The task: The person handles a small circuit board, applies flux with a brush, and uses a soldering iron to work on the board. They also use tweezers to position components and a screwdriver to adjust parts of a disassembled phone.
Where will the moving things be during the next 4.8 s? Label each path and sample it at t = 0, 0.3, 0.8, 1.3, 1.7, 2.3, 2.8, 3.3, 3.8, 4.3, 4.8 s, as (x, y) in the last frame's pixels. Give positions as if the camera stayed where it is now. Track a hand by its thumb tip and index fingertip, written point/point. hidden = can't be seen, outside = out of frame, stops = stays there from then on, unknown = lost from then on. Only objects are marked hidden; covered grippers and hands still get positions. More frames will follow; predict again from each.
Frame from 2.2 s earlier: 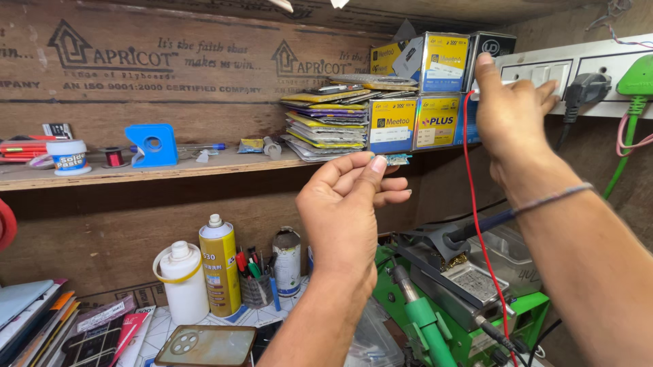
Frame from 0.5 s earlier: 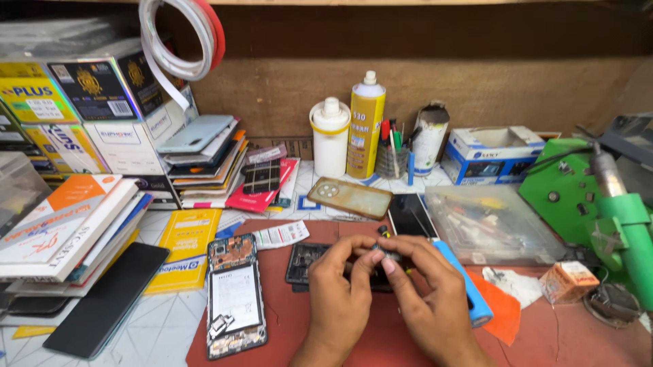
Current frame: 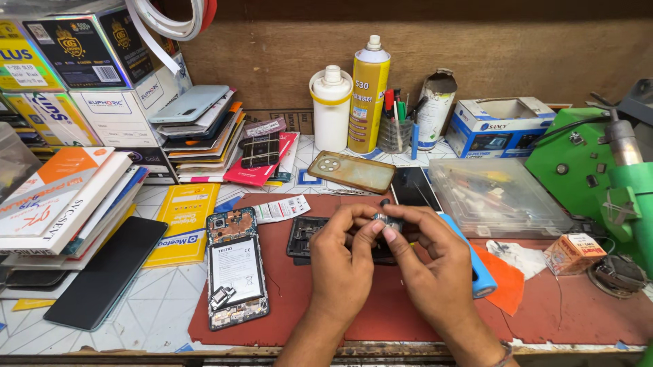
small blue circuit board: (387, 222) (387, 227) (381, 231) (390, 222) (395, 223) (390, 236) (376, 260) (379, 263) (379, 261) (384, 255) (388, 254)
left hand: (376, 222)/(375, 216) (377, 218)/(376, 221) (370, 227)/(375, 211) (378, 223)/(381, 212) (382, 229)/(386, 209) (380, 243)/(385, 228) (352, 238)/(377, 245) (360, 245)/(379, 244) (360, 245)/(377, 240) (375, 250)/(385, 231) (383, 241)/(386, 228)
right hand: (389, 231)/(386, 211) (394, 223)/(388, 215) (390, 231)/(386, 213) (400, 222)/(396, 213) (408, 223)/(399, 212) (407, 231)/(397, 229) (390, 251)/(382, 254) (390, 256)/(382, 258) (393, 254)/(388, 256) (394, 250)/(392, 249) (394, 248)/(391, 248)

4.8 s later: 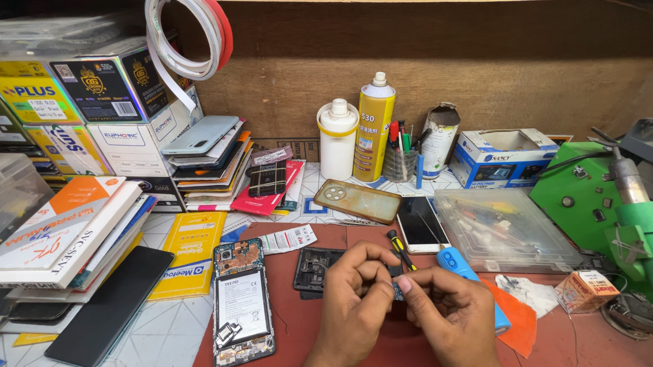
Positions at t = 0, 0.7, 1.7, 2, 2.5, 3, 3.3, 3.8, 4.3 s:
left hand: (393, 280)/(396, 265) (378, 285)/(394, 264) (372, 279)/(389, 262) (373, 278)/(390, 268) (377, 280)/(396, 278) (388, 292)/(403, 274) stops
right hand: (403, 284)/(400, 284) (404, 284)/(399, 287) (409, 280)/(406, 293) (408, 278)/(407, 296) (414, 275)/(414, 299) (420, 272)/(414, 295) stops

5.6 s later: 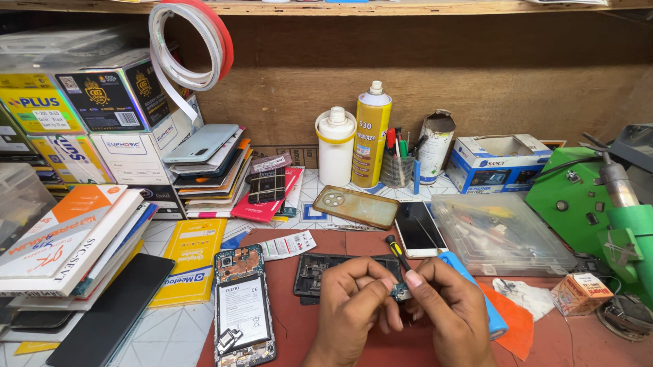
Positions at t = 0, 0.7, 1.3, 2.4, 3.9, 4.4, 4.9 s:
small blue circuit board: (400, 293) (400, 296) (398, 295) (389, 293) hidden (342, 41) (345, 49)
left hand: (385, 279)/(394, 289) (372, 285)/(394, 294) (377, 286)/(392, 290) (369, 284)/(383, 285) unknown
right hand: (415, 277)/(413, 294) (417, 278)/(414, 300) (414, 279)/(413, 301) (396, 289)/(406, 299) unknown

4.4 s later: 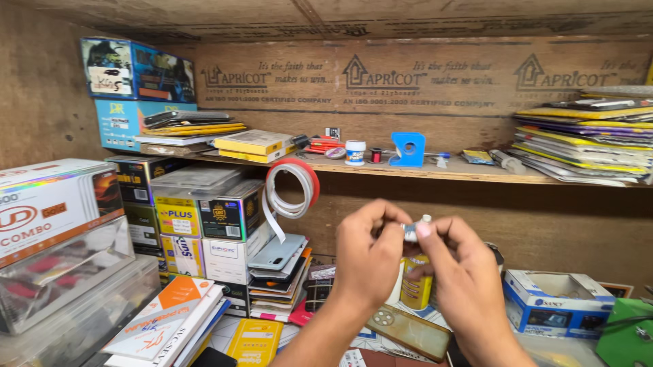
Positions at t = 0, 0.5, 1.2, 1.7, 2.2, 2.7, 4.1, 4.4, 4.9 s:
small blue circuit board: (411, 232) (410, 225) (409, 217) (402, 229) hidden hidden outside stops
small white solder paste jar: (355, 155) (355, 155) hidden hidden (384, 350) outside outside outside outside
solder paste jar lid: (355, 145) (355, 145) hidden hidden (384, 344) outside outside outside outside
clear plastic hinged tool box: (559, 354) (559, 354) (559, 354) (559, 354) (559, 354) (559, 354) outside outside outside
left hand: (396, 222)/(409, 227) (392, 191)/(383, 153) (371, 172)/(366, 137) (369, 168)/(365, 150) (397, 349)/(384, 331) outside outside outside outside

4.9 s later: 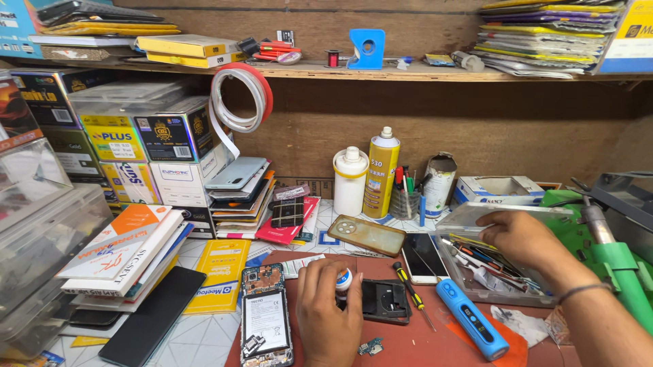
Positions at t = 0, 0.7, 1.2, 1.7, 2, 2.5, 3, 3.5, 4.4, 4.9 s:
metal tweezers: hidden hidden hidden hidden hidden hidden hidden hidden (486, 237) (524, 284)
left hand: (358, 276)/(345, 268) (354, 274)/(340, 267) (355, 274)/(341, 268) (354, 273)/(340, 266) (354, 274)/(340, 267) (354, 274)/(338, 266) (353, 274)/(337, 267) (353, 274)/(338, 267) (353, 274)/(337, 267) (359, 291)/(350, 274)
right hand: (486, 238)/(481, 227) (465, 259)/(473, 251) (479, 261)/(474, 249) (487, 252)/(482, 245) (486, 255)/(484, 247) (488, 255)/(490, 255) (488, 259)/(489, 259) (490, 261)/(486, 259) (497, 251)/(499, 244) (494, 282)/(494, 277)

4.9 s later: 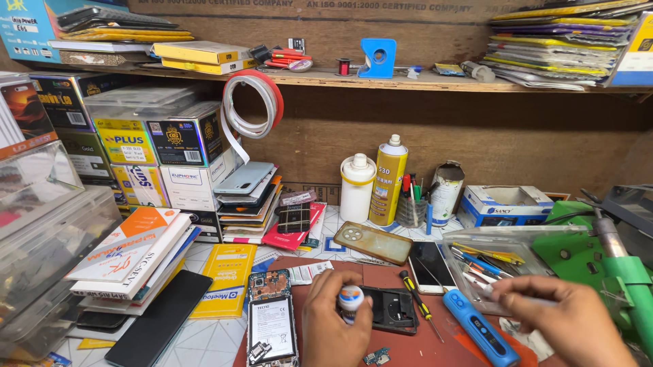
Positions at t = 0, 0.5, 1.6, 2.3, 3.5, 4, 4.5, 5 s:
small white solder paste jar: (350, 303) (351, 348) (382, 315) (382, 337) (395, 325) (365, 335) (350, 338) (353, 337)
solder paste jar lid: (350, 296) (352, 342) (369, 316) (370, 336) (337, 319) hidden hidden hidden
metal tweezers: (531, 299) (431, 323) (430, 335) (442, 352) (430, 354) (406, 362) (451, 338) (449, 330)
left hand: (365, 301)/(355, 283) (360, 353)/(362, 316) (385, 325)/(383, 297) (373, 307)/(365, 309) (354, 315)/(347, 311) (355, 360)/(350, 318) (343, 358)/(347, 323) (351, 358)/(349, 323)
right hand: (500, 296)/(500, 291) (422, 323)/(426, 327) (400, 320)/(392, 296) (386, 355)/(388, 324) (384, 345)/(393, 299) (366, 354)/(372, 314) (430, 305)/(412, 293) (410, 331)/(408, 316)

